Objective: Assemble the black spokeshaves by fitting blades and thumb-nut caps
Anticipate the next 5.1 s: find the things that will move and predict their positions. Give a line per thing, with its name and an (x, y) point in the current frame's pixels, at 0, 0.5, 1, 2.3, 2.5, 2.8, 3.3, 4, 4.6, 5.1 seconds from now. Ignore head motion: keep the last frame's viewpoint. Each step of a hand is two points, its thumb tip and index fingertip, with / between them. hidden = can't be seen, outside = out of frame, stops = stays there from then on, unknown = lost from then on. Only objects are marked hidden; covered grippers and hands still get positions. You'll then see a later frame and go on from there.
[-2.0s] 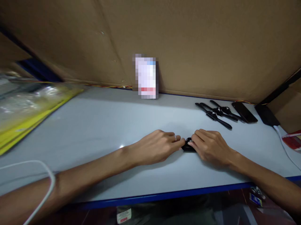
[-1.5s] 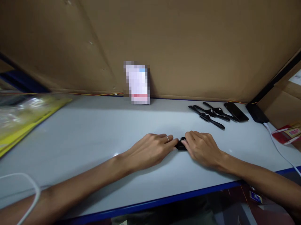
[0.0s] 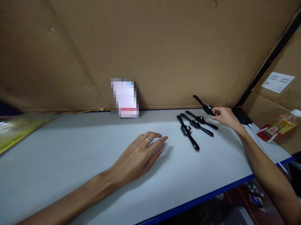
black spokeshave: (208, 110) (173, 158) (176, 159) (173, 162) (174, 161) (176, 161) (177, 161) (177, 161) (173, 163) (175, 162)
black spokeshave: (186, 131) (186, 131) (186, 131) (186, 131) (186, 131) (184, 128) hidden hidden (179, 121) (179, 121)
black spokeshave: (195, 124) (195, 124) (195, 124) (195, 124) (195, 124) (195, 124) hidden hidden (186, 118) (186, 118)
black spokeshave: (200, 119) (200, 119) (200, 119) (200, 119) (200, 119) (200, 119) hidden hidden (189, 114) (189, 114)
left hand: (161, 149)/(167, 139) (164, 156)/(170, 145) (168, 167)/(168, 155) (170, 170)/(159, 164) (170, 170)/(159, 165) (170, 169)/(158, 164) (170, 170)/(158, 165) (171, 169)/(160, 163) (170, 169)/(158, 167) (170, 169)/(159, 166)
right hand: (213, 117)/(213, 117) (185, 164)/(185, 164) (181, 152)/(183, 151) (178, 161)/(172, 163) (176, 158)/(176, 155) (185, 138)/(179, 134) unknown

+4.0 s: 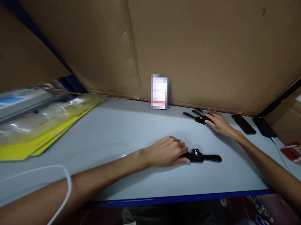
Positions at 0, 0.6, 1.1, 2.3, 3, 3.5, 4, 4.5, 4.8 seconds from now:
black blade cap: hidden hidden hidden hidden hidden (195, 145) (199, 139) (198, 139) (200, 136)
silver thumb screw: (196, 153) (193, 152) (196, 152) (190, 153) hidden hidden hidden hidden hidden

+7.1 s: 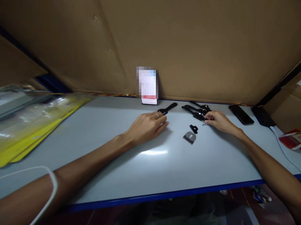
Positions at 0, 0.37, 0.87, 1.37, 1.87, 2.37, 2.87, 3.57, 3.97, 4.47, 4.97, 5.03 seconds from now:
black spokeshave: (199, 116) (202, 116) (197, 129) (188, 150) (187, 150) (185, 150) (186, 149) (186, 149) (186, 150) (186, 150) (187, 150) (187, 153)
silver thumb screw: hidden hidden hidden (191, 146) (188, 147) (184, 146) stops
left hand: (167, 122)/(163, 124) (178, 139)/(172, 141) (180, 138)/(177, 137) (182, 150)/(176, 145) (183, 157)/(175, 150) (184, 157)/(173, 151) (183, 156)/(173, 152) (182, 155)/(172, 152) (183, 156)/(173, 151) (182, 156)/(172, 152) (182, 157)/(172, 152) (182, 159)/(173, 152)

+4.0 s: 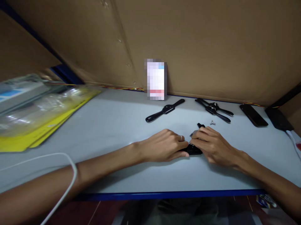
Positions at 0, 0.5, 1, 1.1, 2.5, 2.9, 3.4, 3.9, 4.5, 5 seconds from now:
black blade cap: hidden hidden hidden hidden hidden hidden hidden hidden (199, 144) (207, 124)
silver thumb screw: (190, 143) (191, 143) (191, 143) (191, 144) (195, 147) (195, 147) (196, 148) hidden hidden hidden
right hand: (200, 143)/(191, 146) (202, 143)/(191, 147) (200, 144)/(192, 151) (201, 145)/(193, 154) (205, 146)/(198, 153) (206, 143)/(199, 150) (206, 144)/(199, 151) (193, 148)/(191, 147) (191, 146)/(196, 147) (204, 123)/(207, 127)

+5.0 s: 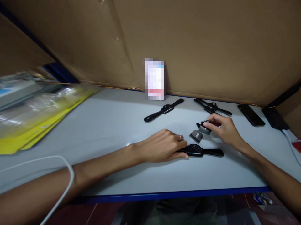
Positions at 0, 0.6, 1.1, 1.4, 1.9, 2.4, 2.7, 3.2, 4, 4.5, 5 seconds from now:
black spokeshave: (195, 151) (195, 150) (195, 151) (195, 151) (195, 151) (195, 150) (195, 150) (195, 151) (172, 113) stops
black blade cap: (206, 124) (208, 125) (213, 120) (210, 125) (210, 126) stops
left hand: (189, 157)/(177, 150) (189, 157)/(178, 150) (189, 157)/(177, 150) (188, 156)/(177, 150) (188, 157)/(177, 150) (188, 157)/(177, 150) (188, 157)/(177, 150) (189, 158)/(177, 150) (170, 118)/(160, 120) (166, 118)/(162, 119) (165, 117)/(163, 117)
right hand: (203, 124)/(206, 127) (205, 123)/(206, 125) (212, 118)/(213, 122) (210, 122)/(211, 125) (212, 123)/(211, 125) (216, 121)/(218, 124) (218, 119)/(217, 121) (220, 118)/(224, 122) (224, 114)/(224, 116) (226, 110)/(225, 110) (225, 114)/(224, 113)

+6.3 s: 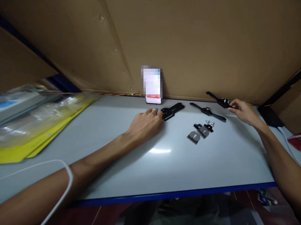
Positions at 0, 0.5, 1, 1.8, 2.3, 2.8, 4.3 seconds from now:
black spokeshave: (224, 103) (193, 149) (194, 152) (191, 153) stops
left hand: (160, 118)/(159, 119) (171, 132)/(178, 134) (188, 159)/(179, 151) (189, 159)/(177, 154) (189, 161)/(176, 155) stops
right hand: (227, 109)/(228, 108) (204, 149)/(203, 147) (194, 151)/(201, 150) (196, 151)/(198, 152) (200, 153)/(198, 154) (201, 159)/(198, 162) (199, 160)/(195, 164)

